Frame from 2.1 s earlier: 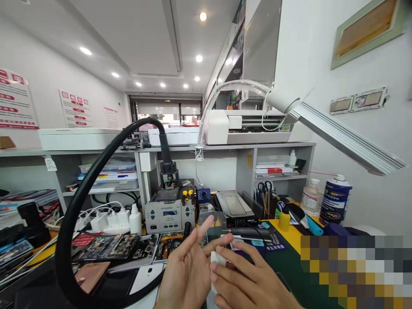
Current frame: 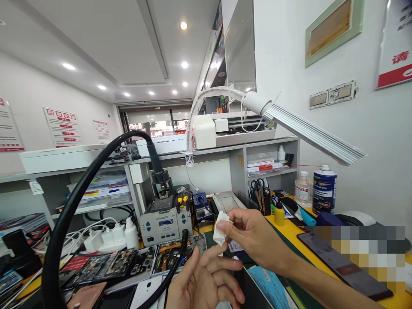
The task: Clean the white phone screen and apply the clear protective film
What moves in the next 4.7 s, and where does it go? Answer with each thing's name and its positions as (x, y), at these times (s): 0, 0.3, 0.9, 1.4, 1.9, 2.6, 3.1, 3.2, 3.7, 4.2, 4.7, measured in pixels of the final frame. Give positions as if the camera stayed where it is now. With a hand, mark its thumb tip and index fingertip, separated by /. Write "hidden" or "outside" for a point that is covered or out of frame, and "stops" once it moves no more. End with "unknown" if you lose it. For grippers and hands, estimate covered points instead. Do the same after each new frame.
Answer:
small white cleaning wipe: (221, 229) (221, 231) (212, 231) (226, 207) (229, 239) (216, 244) (215, 248) (213, 247) (209, 231) (229, 235) (231, 235)
clear protective film: (216, 262) (219, 263) (219, 265) (217, 263) (216, 263) (217, 269) (220, 273) (220, 273) (217, 270) stops
left hand: (202, 244)/(231, 245) (204, 247)/(235, 250) (209, 248)/(239, 251) (201, 241)/(231, 243) (200, 243)/(231, 243) (203, 246)/(240, 272) (205, 244)/(247, 285) (206, 245)/(244, 280) (203, 245)/(235, 245) (204, 247)/(235, 251) (202, 246)/(234, 253)
right hand: (216, 223)/(226, 236) (214, 230)/(220, 238) (207, 224)/(223, 238) (220, 205)/(232, 219) (221, 238)/(223, 220) (209, 242)/(222, 245) (207, 252)/(215, 241) (203, 250)/(216, 243) (200, 230)/(212, 243) (220, 227)/(210, 220) (222, 235)/(232, 241)

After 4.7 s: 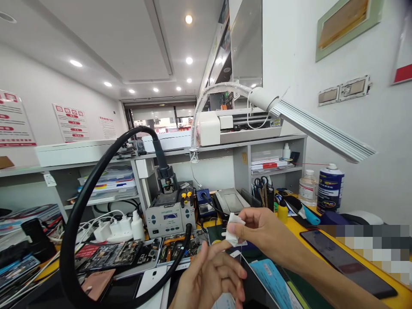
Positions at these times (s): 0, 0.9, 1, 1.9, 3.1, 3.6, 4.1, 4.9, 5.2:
small white cleaning wipe: (234, 229) (233, 235) (232, 243) (230, 246) (227, 250) (228, 240) (218, 221) (211, 238) (213, 245)
clear protective film: (222, 260) (215, 252) (214, 250) (212, 249) (209, 247) (210, 248) (209, 248) (205, 250) (205, 251)
left hand: (206, 239)/(237, 246) (204, 235)/(233, 235) (204, 235)/(233, 235) (203, 234)/(229, 230) (200, 233)/(223, 232) (201, 233)/(226, 232) (198, 231)/(225, 236) (198, 230)/(219, 230) (199, 232)/(222, 231)
right hand: (226, 229)/(235, 235) (223, 227)/(224, 231) (221, 237)/(222, 229) (223, 236)/(215, 222) (217, 246)/(223, 243) (218, 230)/(227, 239) (212, 212)/(221, 223) (205, 244)/(212, 235) (204, 254)/(210, 239)

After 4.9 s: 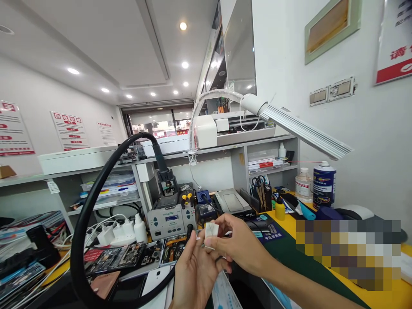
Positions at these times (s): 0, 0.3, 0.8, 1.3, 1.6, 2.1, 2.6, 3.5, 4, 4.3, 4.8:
small white cleaning wipe: (210, 234) (213, 241) (202, 236) (202, 240) (212, 244) (218, 241) (215, 239) (202, 255) (203, 252) (198, 271) (196, 274)
clear protective film: (205, 246) (205, 247) (201, 251) (199, 252) (200, 241) (205, 235) (206, 239) (176, 243) (182, 247) (188, 249) (186, 248)
left hand: (199, 228)/(218, 227) (199, 229)/(221, 228) (196, 227)/(222, 223) (191, 227)/(219, 220) (189, 227)/(215, 218) (194, 227)/(209, 218) (194, 225)/(209, 217) (173, 225)/(183, 217) (173, 224)/(182, 219) (176, 224)/(184, 222) (175, 224)/(183, 222)
right hand: (205, 240)/(212, 232) (204, 249)/(210, 236) (196, 242)/(213, 232) (196, 228)/(208, 226) (204, 234)/(208, 224) (212, 226)/(221, 237) (211, 228)/(223, 233) (195, 244)/(209, 265) (200, 240)/(214, 262) (196, 262)/(209, 280) (194, 269)/(202, 279)

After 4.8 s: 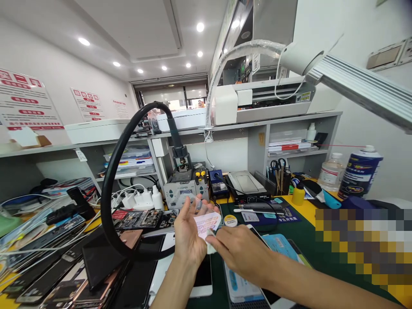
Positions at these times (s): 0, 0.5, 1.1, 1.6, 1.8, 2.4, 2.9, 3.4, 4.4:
small white cleaning wipe: (211, 243) (223, 211) (226, 231) (225, 229) (225, 228) (220, 203) (240, 178) (235, 206) (228, 215)
clear protective film: (202, 220) (192, 214) (195, 207) (199, 213) (202, 212) (208, 217) (208, 212) (185, 208) (200, 215)
left hand: (191, 197)/(198, 197) (185, 195)/(198, 193) (177, 196)/(211, 199) (182, 197)/(217, 203) (186, 197)/(220, 205) (197, 200)/(229, 219) (199, 199)/(233, 218) (172, 193)/(195, 188) (183, 195)/(204, 197)
right hand: (211, 239)/(216, 248) (224, 213)/(232, 222) (221, 230)/(246, 236) (221, 223)/(245, 229) (223, 223)/(242, 230) (217, 196)/(235, 203) (237, 171)/(250, 182) (228, 202)/(241, 203) (222, 210)/(224, 208)

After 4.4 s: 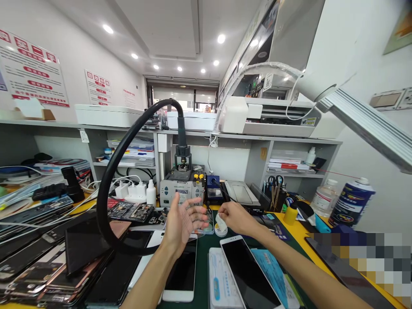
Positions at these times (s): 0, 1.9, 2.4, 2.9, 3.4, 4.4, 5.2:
clear protective film: (194, 216) hidden (197, 215) (201, 218) (211, 219) (227, 220) (280, 245)
right hand: (215, 215)/(217, 214) (312, 261)/(264, 257) outside/(249, 251) outside/(242, 242) (283, 307)/(242, 241) (277, 246)/(251, 226) (280, 223)/(246, 245)

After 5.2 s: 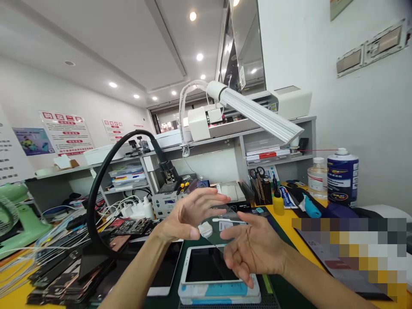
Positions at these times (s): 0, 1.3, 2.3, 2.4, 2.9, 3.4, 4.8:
small white cleaning wipe: (205, 229) (205, 229) (205, 229) (205, 229) (205, 228) (198, 233) (185, 259)
clear protective film: (216, 230) (205, 237) (180, 215) (179, 211) (171, 210) stops
left hand: (202, 233)/(217, 192) (178, 253)/(185, 220) (178, 211)/(180, 199) (176, 210)/(178, 199) (168, 209)/(173, 197) stops
right hand: (236, 212)/(209, 238) (227, 242)/(219, 214) (217, 225)/(218, 230) (209, 225)/(212, 229) (204, 230)/(208, 226) (201, 238)/(201, 235) (191, 256)/(191, 267)

